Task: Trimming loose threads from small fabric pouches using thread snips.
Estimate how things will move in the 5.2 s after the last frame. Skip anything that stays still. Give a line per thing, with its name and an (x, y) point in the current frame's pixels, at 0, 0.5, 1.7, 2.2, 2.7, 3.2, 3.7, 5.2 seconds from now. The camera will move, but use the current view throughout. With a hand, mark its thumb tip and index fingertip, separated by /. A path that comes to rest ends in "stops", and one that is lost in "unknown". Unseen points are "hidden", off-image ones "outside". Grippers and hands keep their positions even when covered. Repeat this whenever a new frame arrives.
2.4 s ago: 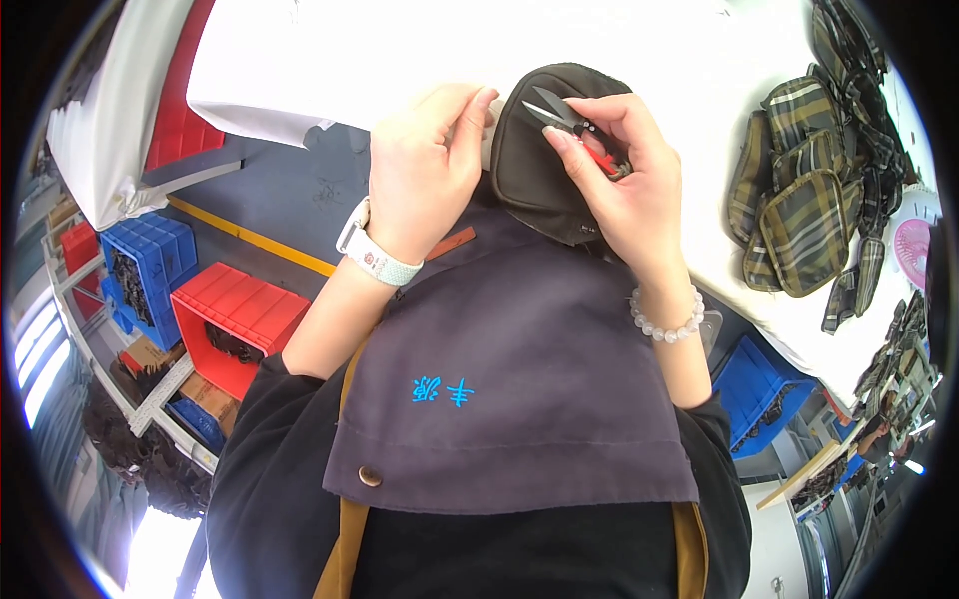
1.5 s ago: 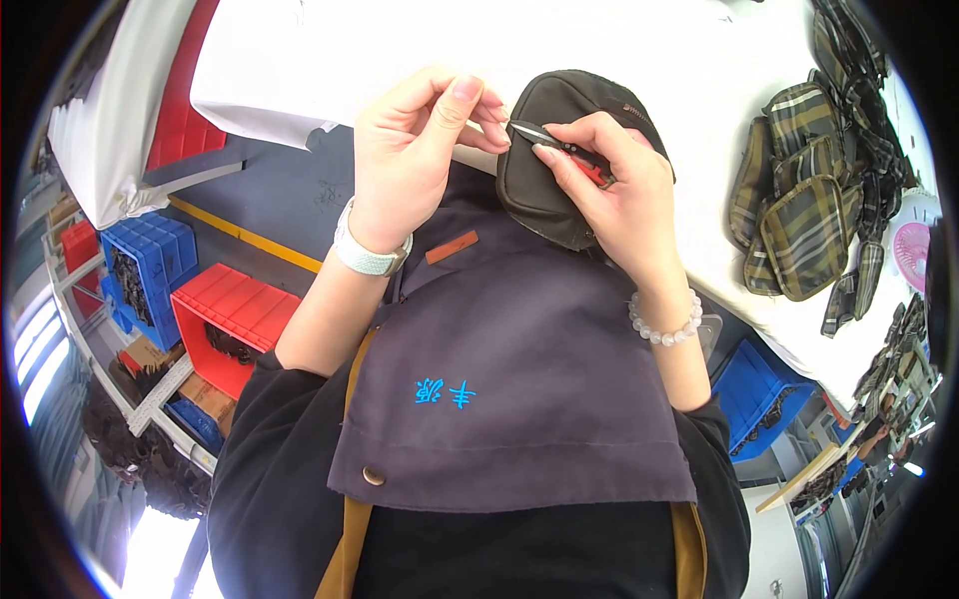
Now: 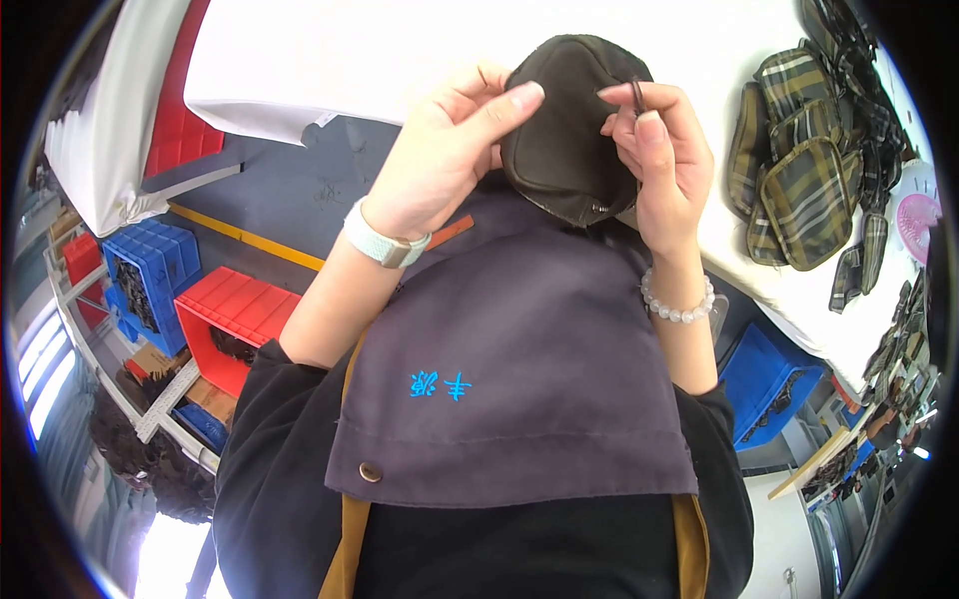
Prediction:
dark olive zip pouch: (575, 132) (576, 144) (550, 146) (595, 161) (586, 164) (585, 162) (585, 159) (592, 151)
red and black thread snips: (640, 108) hidden (586, 119) (594, 128) (601, 137) (600, 138) (595, 140) (552, 132)
left hand: (527, 89)/(531, 93) (565, 142)/(550, 115) (416, 44)/(413, 12) (540, 117)/(554, 137) (549, 133)/(544, 124) (539, 116)/(540, 119) (505, 93)/(505, 100) (507, 91)/(507, 99)
right hand: (632, 111)/(613, 97) (598, 81)/(600, 69) (568, 130)/(571, 93) (609, 153)/(606, 116) (578, 141)/(598, 108) (578, 143)/(600, 116) (573, 146)/(594, 124) (547, 140)/(562, 124)

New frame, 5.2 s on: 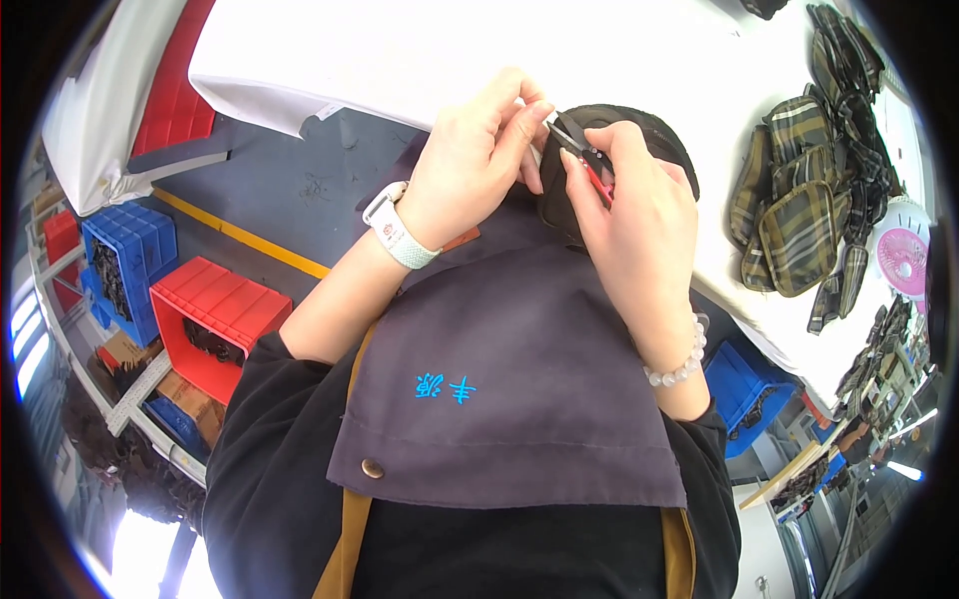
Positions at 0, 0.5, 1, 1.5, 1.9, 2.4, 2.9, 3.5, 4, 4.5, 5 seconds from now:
dark olive zip pouch: (614, 177) (612, 178) (610, 179) (611, 178) (614, 177) (608, 175) (610, 176) (611, 178) (628, 193) (615, 217) (612, 191)
red and black thread snips: (584, 156) (603, 148) (606, 172) (604, 170) (604, 159) (597, 170) (584, 170) (750, 199) (719, 165) (730, 171) (730, 162)
left hand: (544, 110)/(541, 116) (542, 110)/(542, 114) (555, 165)/(544, 105) (555, 160)/(544, 105) (554, 155)/(546, 102) (527, 133)/(529, 138) (533, 141)/(526, 143) (443, 29)/outside (615, 168)/(633, 129) (604, 170)/(609, 171) (601, 150)/(597, 130)
right hand: (578, 163)/(596, 149) (588, 148)/(610, 139) (591, 177)/(613, 159) (585, 177)/(607, 157) (584, 164)/(605, 145) (581, 178)/(603, 162) (568, 173)/(591, 165) (708, 173)/(716, 165) (693, 152)/(699, 146) (678, 159)/(675, 164) (682, 140)/(695, 124)

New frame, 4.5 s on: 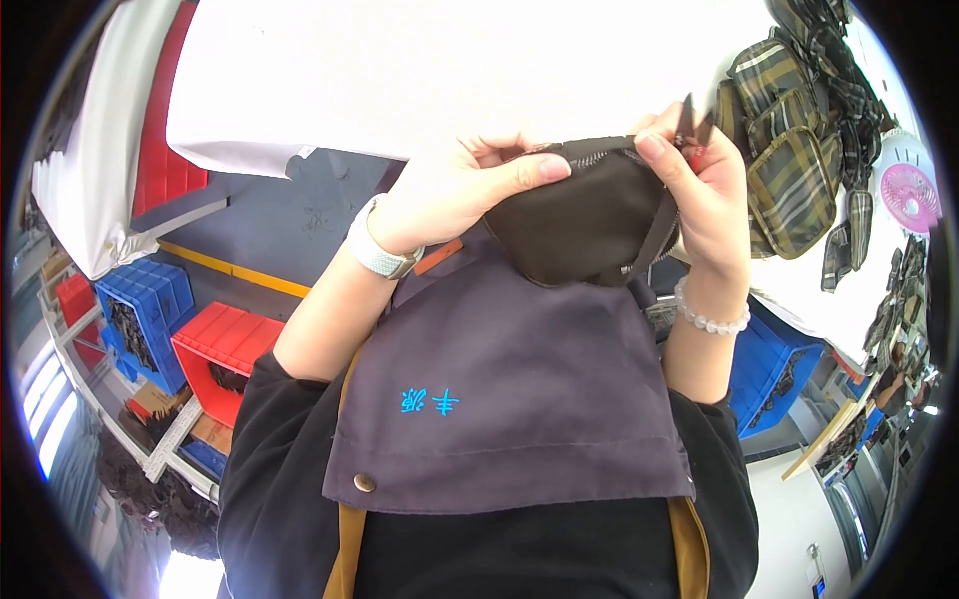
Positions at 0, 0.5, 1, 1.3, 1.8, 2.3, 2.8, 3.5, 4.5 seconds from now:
dark olive zip pouch: (581, 210) (576, 183) (554, 187) (557, 187) (571, 185) (590, 203) (559, 198) (576, 154) (612, 90)
red and black thread snips: (694, 138) (691, 128) (600, 127) (624, 132) (669, 149) (706, 167) (665, 168) (695, 142) (725, 145)
left hand: (557, 164)/(565, 163) (552, 145)/(549, 124) (353, 44)/(332, 25) (489, 112)/(480, 89) (550, 152)/(518, 140) (523, 190)/(490, 185) (486, 139)/(485, 151) (467, 110)/(520, 82) (528, 130)/(551, 99)
right hand: (634, 136)/(633, 142) (633, 116)/(647, 95) (602, 141)/(582, 115) (632, 130)/(593, 103) (630, 181)/(661, 165) (672, 161)/(669, 154) (639, 172)/(621, 151) (730, 129)/(664, 100) (693, 109)/(675, 75)

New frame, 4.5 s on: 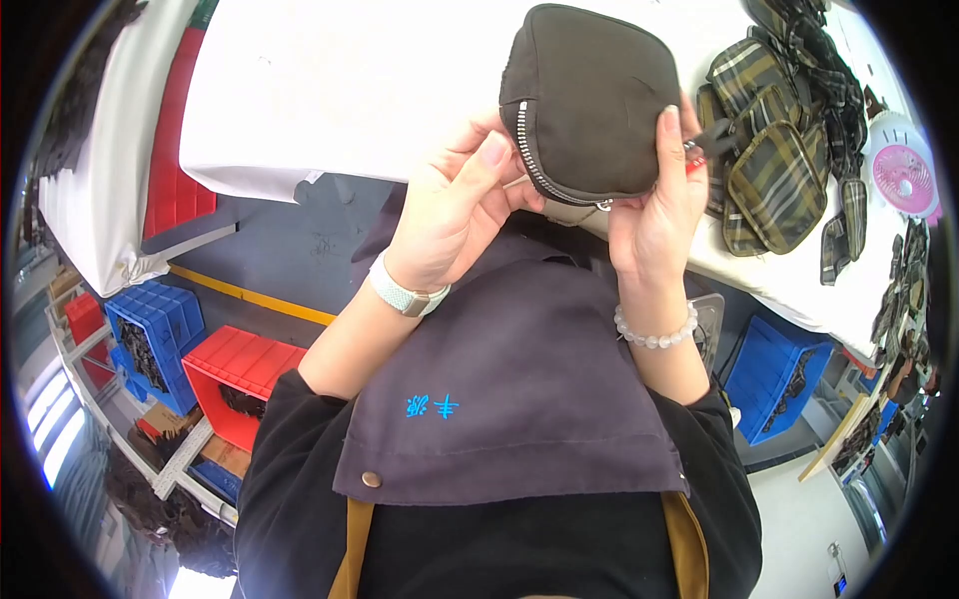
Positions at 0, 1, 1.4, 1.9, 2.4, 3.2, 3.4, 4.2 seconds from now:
dark olive zip pouch: (590, 105) (615, 108) (590, 128) (568, 133) (549, 74) (508, 62) (509, 73) hidden
red and black thread snips: (704, 147) (724, 165) (694, 150) (692, 132) (653, 12) outside outside (587, 10)
left hand: (513, 148)/(533, 119) (535, 152)/(539, 137) (488, 134)/(520, 134) (498, 119)/(539, 112) (471, 109)/(505, 81) (397, 51)/(441, 30) (392, 54)/(447, 31) unknown
right hand: (670, 116)/(652, 85) (695, 125)/(702, 93) (677, 123)/(655, 95) (673, 125)/(654, 87) (612, 8)/outside outside (561, 2)/outside outside

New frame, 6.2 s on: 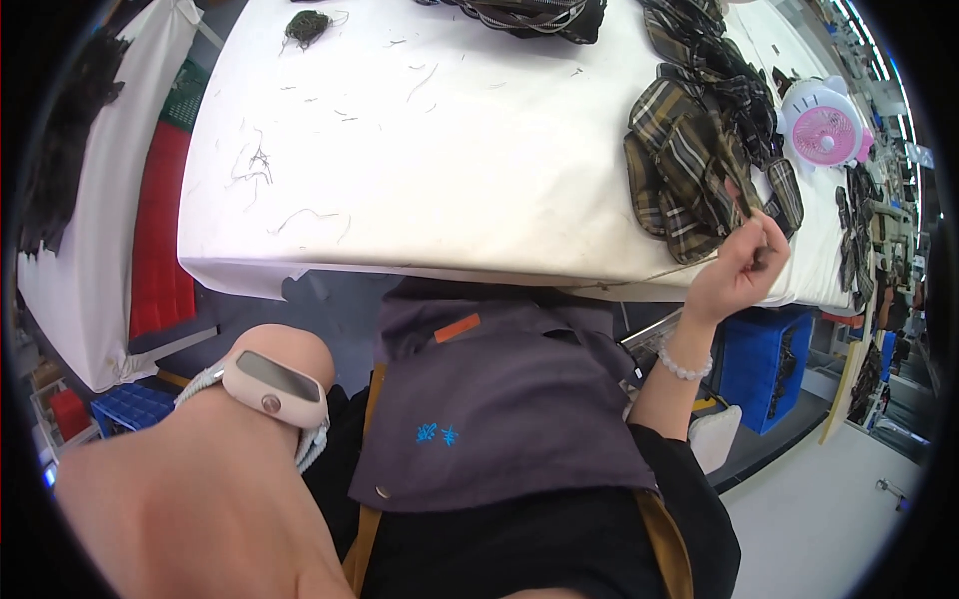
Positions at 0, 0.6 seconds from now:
red and black thread snips: (764, 252) (599, 190)
olive plaid pouch: (727, 168) (480, 176)
right hand: (751, 222)/(752, 213) (568, 190)/(579, 174)

